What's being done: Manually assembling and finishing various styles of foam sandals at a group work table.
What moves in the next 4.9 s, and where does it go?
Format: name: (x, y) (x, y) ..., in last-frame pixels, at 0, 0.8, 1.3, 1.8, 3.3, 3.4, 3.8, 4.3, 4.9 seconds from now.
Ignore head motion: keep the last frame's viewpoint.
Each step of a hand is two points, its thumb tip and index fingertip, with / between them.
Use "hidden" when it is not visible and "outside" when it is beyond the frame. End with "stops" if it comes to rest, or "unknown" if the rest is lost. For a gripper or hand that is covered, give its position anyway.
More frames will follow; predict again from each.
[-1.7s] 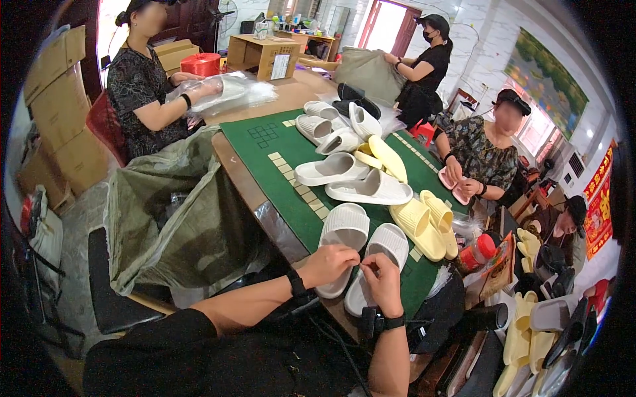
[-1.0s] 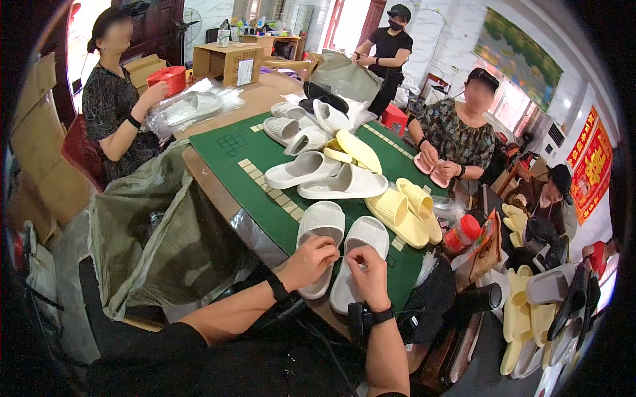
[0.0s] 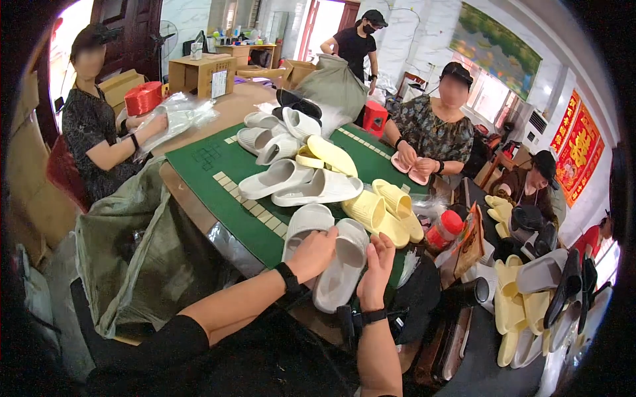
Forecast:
pair of white foam sandals: (330, 252) (241, 169) (240, 165) (136, 135) stops
pair of black foam sandals: (571, 286) (571, 286) (571, 286) hidden hidden (394, 205) (326, 243) (316, 254) (320, 271)
left hand: (329, 247)/(332, 235) (236, 173)/(236, 152) (222, 177)/(228, 152) (293, 274)/(303, 256) (318, 267)/(320, 249) (309, 255)/(309, 234) (289, 241)/(283, 222) (282, 244)/(274, 224) (298, 251)/(290, 229)
right hand: (369, 246)/(380, 235) (352, 279)/(363, 255) (531, 314)/(544, 299) (564, 270)/(566, 258) unknown

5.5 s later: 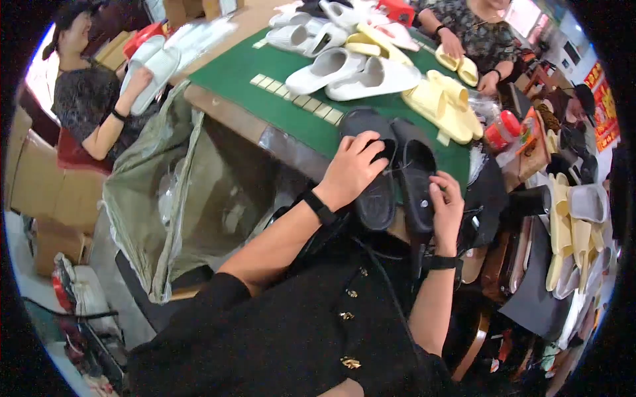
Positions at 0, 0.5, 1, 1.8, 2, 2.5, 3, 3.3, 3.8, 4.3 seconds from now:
pair of black foam sandals: (391, 169) (402, 156) (410, 154) (400, 152) (402, 151) (387, 150) stops
left hand: (378, 172)/(383, 165) (391, 178)/(393, 175) (390, 179)/(390, 175) (390, 180)/(388, 178) (392, 180)/(391, 179) (390, 179)/(388, 178) (395, 181)/(394, 180) (394, 180)/(392, 179) (396, 182)/(395, 179) (396, 177)/(397, 172)
right hand: (432, 187)/(433, 179) (403, 185)/(407, 175) (405, 185)/(409, 182) (400, 183)/(403, 181) (401, 184)/(405, 181) (401, 185)/(404, 181) (407, 188)/(410, 185) (409, 187)/(414, 184) (405, 188)/(409, 186) (411, 185)/(415, 181)

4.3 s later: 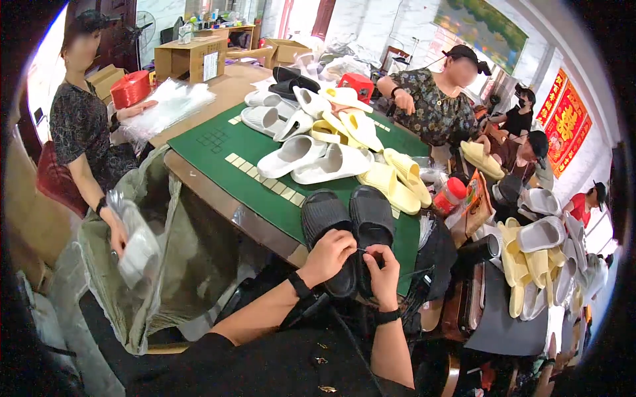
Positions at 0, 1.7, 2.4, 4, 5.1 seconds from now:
pair of black foam sandals: (348, 230) (238, 134) (171, 111) stops
pair of light grey foam sandals: (541, 234) (541, 234) (534, 232) (389, 220) (356, 232)
left hand: (353, 250)/(354, 246) (240, 148)/(238, 137) (290, 199)/(295, 185) (296, 230)/(297, 214) (335, 207)/(351, 192)
right hand: (367, 256)/(370, 252) (477, 290)/(486, 277) (549, 239)/(564, 239) (427, 206)/(429, 192) (440, 225)/(444, 222)

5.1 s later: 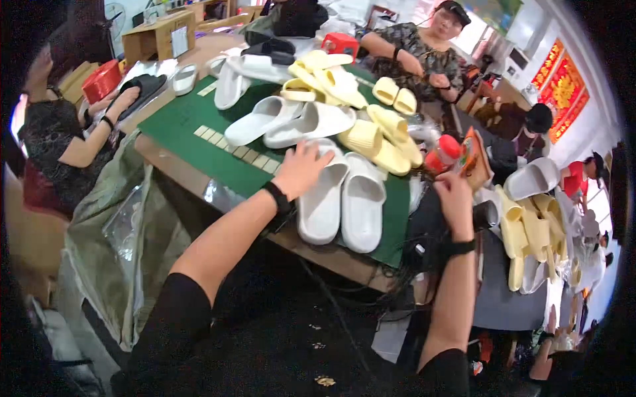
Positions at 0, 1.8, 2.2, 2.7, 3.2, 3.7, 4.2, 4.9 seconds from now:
thin tag string: hidden (473, 266) (440, 220) (404, 238) (323, 187) (311, 200) (320, 186) (261, 154)
left hand: (314, 170)/(331, 153) (433, 263)/(432, 261) (319, 197)/(331, 207) (253, 172)/(259, 173) (316, 197)/(317, 198) (310, 192)/(309, 193) (316, 194)/(317, 192) (260, 159)/(266, 162)
right hand: (432, 187)/(436, 183) (571, 291)/(556, 293) (524, 221)/(518, 219) (411, 214)/(407, 216) (369, 197)/(373, 191) (376, 280)/(376, 263) (351, 295)/(343, 271) (366, 227)/(360, 225)

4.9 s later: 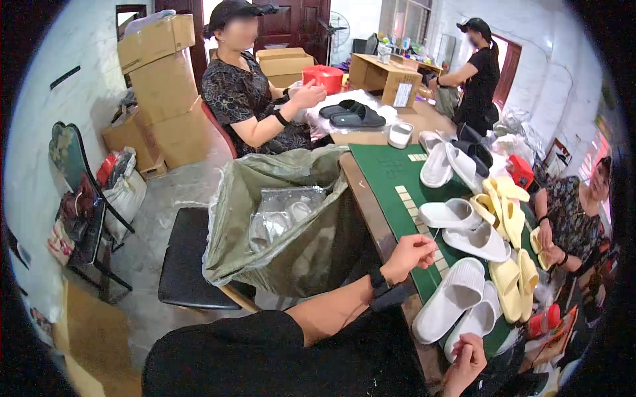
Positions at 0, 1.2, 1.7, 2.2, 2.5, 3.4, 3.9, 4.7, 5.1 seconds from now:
pair of light grey foam sandals: (459, 309) (459, 309) (462, 310) (462, 308) (462, 308) (456, 311) (452, 310) (446, 314) (445, 314)
thin tag string: (437, 241) (451, 289) hidden hidden hidden (460, 272) (460, 269) (482, 287) (481, 288)
left hand: (435, 244)/(436, 249) (440, 309)/(439, 302) (456, 299)/(455, 293) (446, 313)/(453, 300) (441, 316)/(448, 309) (465, 260)/(461, 251) (459, 254)/(458, 252) (486, 279)/(483, 281) (483, 282)/(479, 280)
right hand: (466, 343)/(464, 338) (462, 359)/(459, 364) (484, 337)/(482, 341) (477, 326)/(476, 331) (477, 326)/(479, 331) (484, 312)/(483, 321) (479, 312)/(479, 322) (473, 319)/(472, 321) (474, 317)/(471, 321)

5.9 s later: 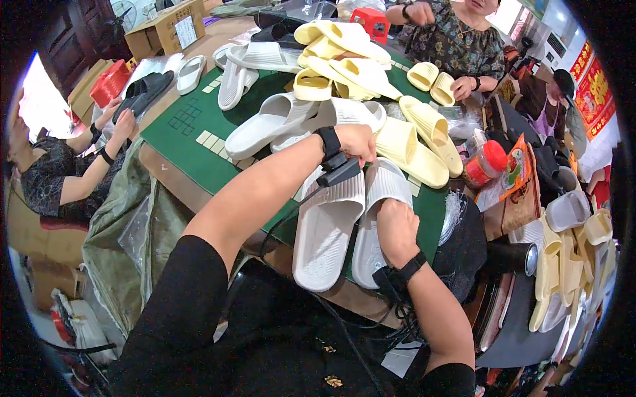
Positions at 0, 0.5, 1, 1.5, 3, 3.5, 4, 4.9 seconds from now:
thin tag string: (372, 169) (369, 163) (375, 137) hidden hidden hidden hidden hidden
left hand: (371, 161)/(370, 163) (371, 151)/(368, 155) (371, 140)/(371, 142) (374, 131)/(369, 131) (376, 143)/(372, 147) (377, 143)/(376, 142) stops
right hand: (387, 212)/(388, 217) (377, 214)/(384, 220) (382, 145)/(384, 144) (381, 135)/(375, 141) (381, 140)/(381, 141) stops

